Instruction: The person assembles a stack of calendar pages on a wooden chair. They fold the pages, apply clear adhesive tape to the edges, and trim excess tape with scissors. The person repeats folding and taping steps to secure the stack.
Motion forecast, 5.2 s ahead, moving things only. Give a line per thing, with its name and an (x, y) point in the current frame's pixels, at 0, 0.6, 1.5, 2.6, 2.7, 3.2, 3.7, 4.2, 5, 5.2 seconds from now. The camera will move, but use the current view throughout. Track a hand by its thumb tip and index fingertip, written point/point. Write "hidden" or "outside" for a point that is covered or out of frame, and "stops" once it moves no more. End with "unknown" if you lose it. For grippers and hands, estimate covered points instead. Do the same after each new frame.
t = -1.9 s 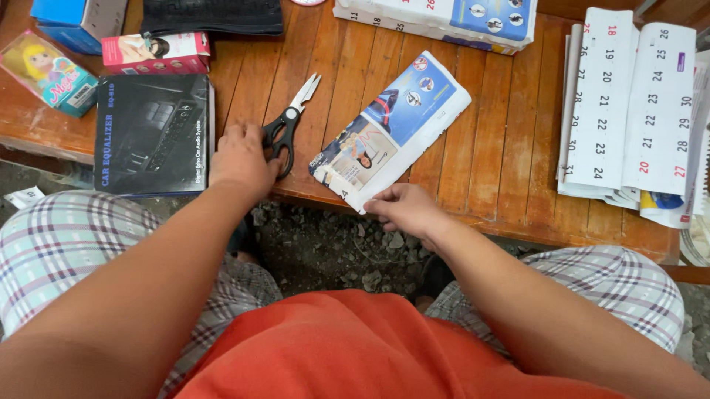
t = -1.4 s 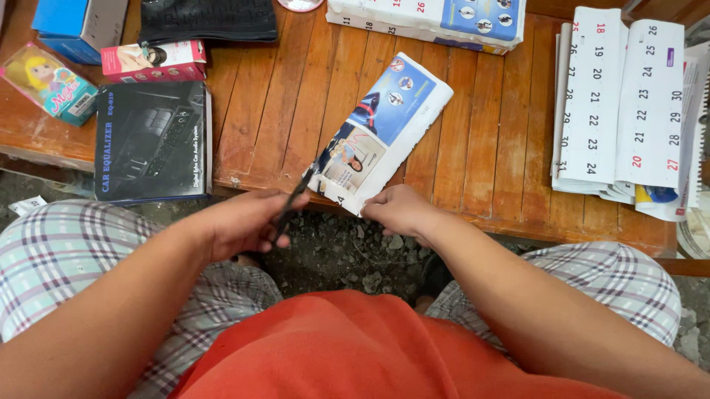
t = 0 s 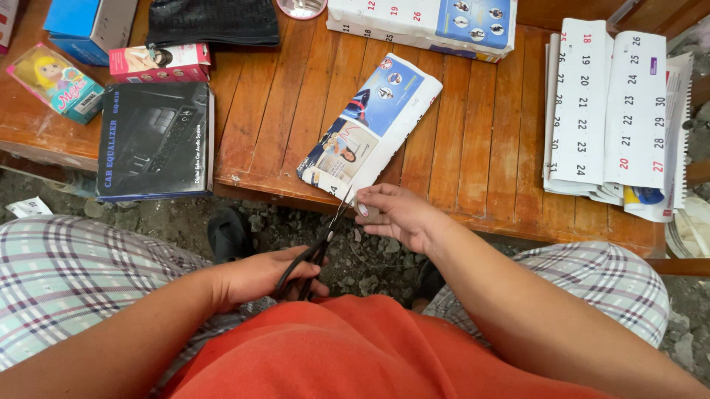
folded calendar-page packet with blue print: (372, 129) (372, 129) (372, 129) (372, 129) (372, 129) (372, 129) (372, 129) (382, 124) (433, 161) (437, 110)
black-handled scissors: (322, 244) (317, 255) (315, 243) (313, 242) (313, 243) (307, 248) (251, 141) (240, 173) stops
small roll of clear tape: (364, 208) (381, 218) (377, 203) (372, 205) (372, 206) (382, 217) (391, 197) (403, 200) (434, 193) (439, 182)
left hand: (316, 266)/(328, 264) (318, 266)/(324, 270) (306, 252)/(325, 265) (310, 252)/(325, 257) (311, 253)/(327, 254) (314, 257)/(325, 257) (271, 170)/(246, 154) (346, 224)/(358, 176) (338, 214)/(362, 190) (310, 181)/(294, 163)
right hand: (361, 195)/(360, 196) (373, 201)/(368, 200) (372, 196)/(370, 198) (371, 186)/(360, 192) (371, 187)/(359, 191) (373, 197)/(368, 206) (370, 201)/(386, 202) (386, 202)/(397, 199) (432, 162)/(431, 160) (427, 147)/(430, 137)

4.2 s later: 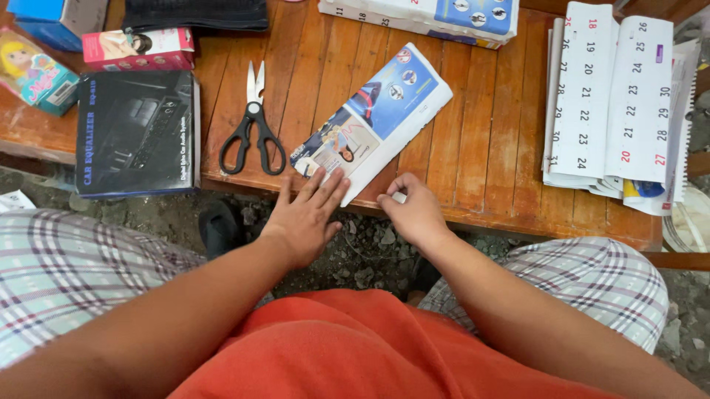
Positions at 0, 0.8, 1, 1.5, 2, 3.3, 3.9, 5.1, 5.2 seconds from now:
folded calendar-page packet with blue print: (374, 123) (426, 161) (430, 108) (376, 114) (376, 108) (347, 145) (346, 154) (373, 208) (377, 213)
small roll of clear tape: (398, 197) (430, 190) (435, 179) (451, 139) (475, 107) (398, 113) (381, 81) (422, 119) (421, 128)
left hand: (341, 224)/(352, 175) (331, 214)/(356, 190) (302, 181)/(285, 162) (325, 94)/(324, 67) (324, 88)/(299, 49) (331, 89)/(303, 54) (341, 91)/(327, 56) (350, 112)/(340, 92) (353, 117)/(339, 91)
right hand: (381, 200)/(392, 197) (427, 158)/(426, 156) (421, 144)/(425, 134) (412, 143)/(435, 135) (442, 89)/(465, 90) (381, 104)/(391, 90) (349, 78)/(368, 70) (390, 126)/(415, 107) (388, 134)/(413, 115)

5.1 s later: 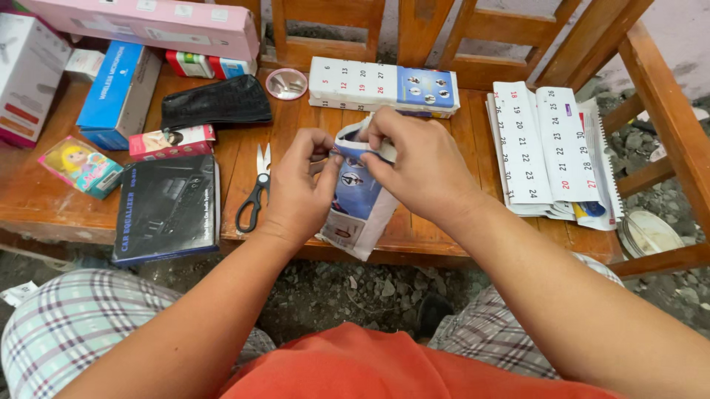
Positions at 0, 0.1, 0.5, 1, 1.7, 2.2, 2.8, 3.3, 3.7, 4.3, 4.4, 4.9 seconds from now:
folded calendar-page packet with blue print: (357, 197) (359, 198) (363, 204) (365, 209) (367, 208) (355, 229) (356, 213) (367, 188) (392, 209) (413, 221) (416, 218) (405, 217)
small roll of clear tape: (386, 151) (386, 156) (387, 168) (388, 160) (390, 149) (447, 129) (458, 137) (458, 137) (461, 122) (478, 126) (477, 129) (475, 137)
left hand: (339, 158)/(331, 146) (341, 162)/(331, 145) (349, 169)/(335, 145) (358, 178)/(354, 144) (358, 173)/(353, 162) (332, 163)/(321, 154) (306, 145)/(283, 106) (286, 110)/(285, 113) (338, 115)/(337, 45) (359, 133)/(360, 99) (361, 131)/(355, 104) (362, 91)/(341, 90)
right hand: (366, 158)/(380, 143) (365, 163)/(379, 148) (367, 176)/(379, 159) (376, 181)/(382, 168) (370, 159)/(383, 153) (405, 125)/(430, 124) (411, 132)/(440, 130) (404, 136)/(439, 117) (403, 138)/(441, 113) (416, 130)/(452, 119) (414, 127)/(452, 121) (418, 127)/(448, 132)

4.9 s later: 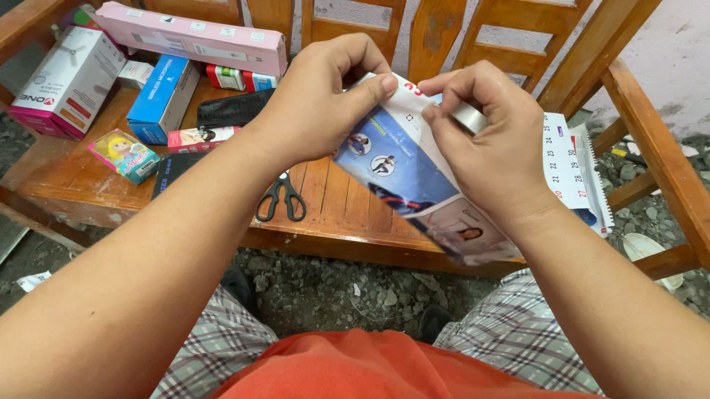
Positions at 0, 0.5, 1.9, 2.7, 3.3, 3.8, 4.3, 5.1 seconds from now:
folded calendar-page packet with blue print: (416, 177) (416, 191) (380, 208) (376, 198) (365, 167) (352, 181) (353, 198) (348, 199)
small roll of clear tape: (468, 116) (464, 117) (449, 175) (444, 171) (430, 90) (422, 115) (437, 117) (417, 114)
left hand: (392, 82)/(376, 83) (400, 91)/(381, 84) (351, 140)/(321, 105) (348, 130)/(329, 107) (358, 113)/(328, 86) (355, 119)/(331, 96) (359, 138)/(354, 121) (351, 134)/(352, 127)
right hand: (429, 110)/(450, 111) (417, 123)/(451, 111) (439, 134)/(458, 137) (434, 134)/(454, 136) (388, 89)/(418, 84) (384, 113)/(405, 107) (390, 127)/(411, 118) (379, 132)/(404, 119)

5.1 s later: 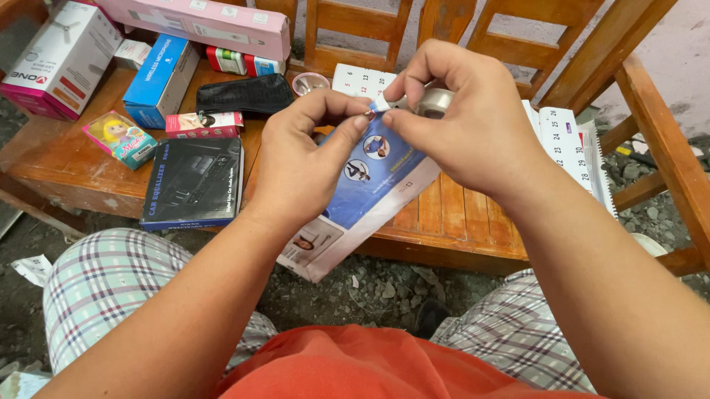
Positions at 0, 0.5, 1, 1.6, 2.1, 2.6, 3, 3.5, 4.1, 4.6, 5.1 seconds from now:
folded calendar-page packet with blue print: (357, 191) (364, 162) (365, 149) (364, 147) (357, 171) (377, 199) (380, 201) (391, 203) (384, 198) (384, 213) (385, 216)
small roll of clear tape: (435, 102) (439, 91) (421, 82) (427, 63) (470, 101) (471, 122) (461, 143) (451, 131) (449, 131) (459, 122) (471, 109)
left hand: (362, 122)/(364, 114) (362, 120)/(362, 116) (361, 115)/(352, 116) (355, 104)/(344, 77) (308, 76)/(308, 82) (348, 119)/(337, 119) (355, 106)/(343, 98) (360, 106)/(374, 107) (366, 106)/(375, 105) (360, 107)/(378, 92) (348, 99)/(363, 105)
right hand: (392, 121)/(420, 107) (388, 118)/(416, 101) (376, 102)/(401, 84) (375, 83)/(408, 72) (421, 104)/(447, 95) (429, 122)/(457, 119) (432, 104)/(464, 104) (421, 96)/(447, 95) (420, 102)/(447, 100) (442, 100)/(469, 89) (445, 95)/(466, 79)

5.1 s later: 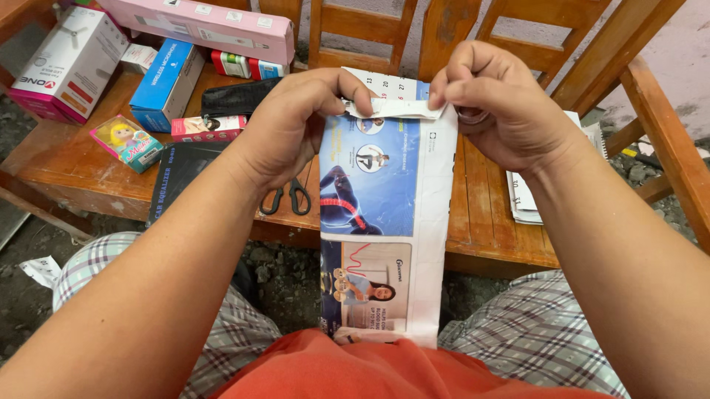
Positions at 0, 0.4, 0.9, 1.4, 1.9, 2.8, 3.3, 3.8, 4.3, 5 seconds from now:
folded calendar-page packet with blue print: (386, 219) (379, 153) (391, 186) (391, 189) (399, 179) (388, 127) (392, 132) (399, 169) (397, 133) (371, 161)
small roll of clear tape: (470, 113) (475, 83) (456, 101) (450, 109) (445, 123) (424, 224) (413, 246) (403, 265) (413, 245) (420, 242)
left hand: (349, 105)/(363, 110) (357, 103)/(365, 87) (376, 130)/(361, 138) (389, 152)/(378, 143) (379, 157)/(368, 148) (368, 205)/(333, 160) (358, 209)/(360, 213) (363, 217)/(361, 213) (357, 202)/(352, 192) (321, 175)/(326, 164)
right hand: (445, 99)/(465, 84) (431, 98)/(456, 76) (417, 120)/(440, 99) (412, 131)/(432, 113) (407, 140)/(434, 130) (407, 189)/(411, 185) (399, 214)/(402, 210) (393, 231)/(394, 228) (399, 216)/(413, 216) (417, 217)/(416, 218)

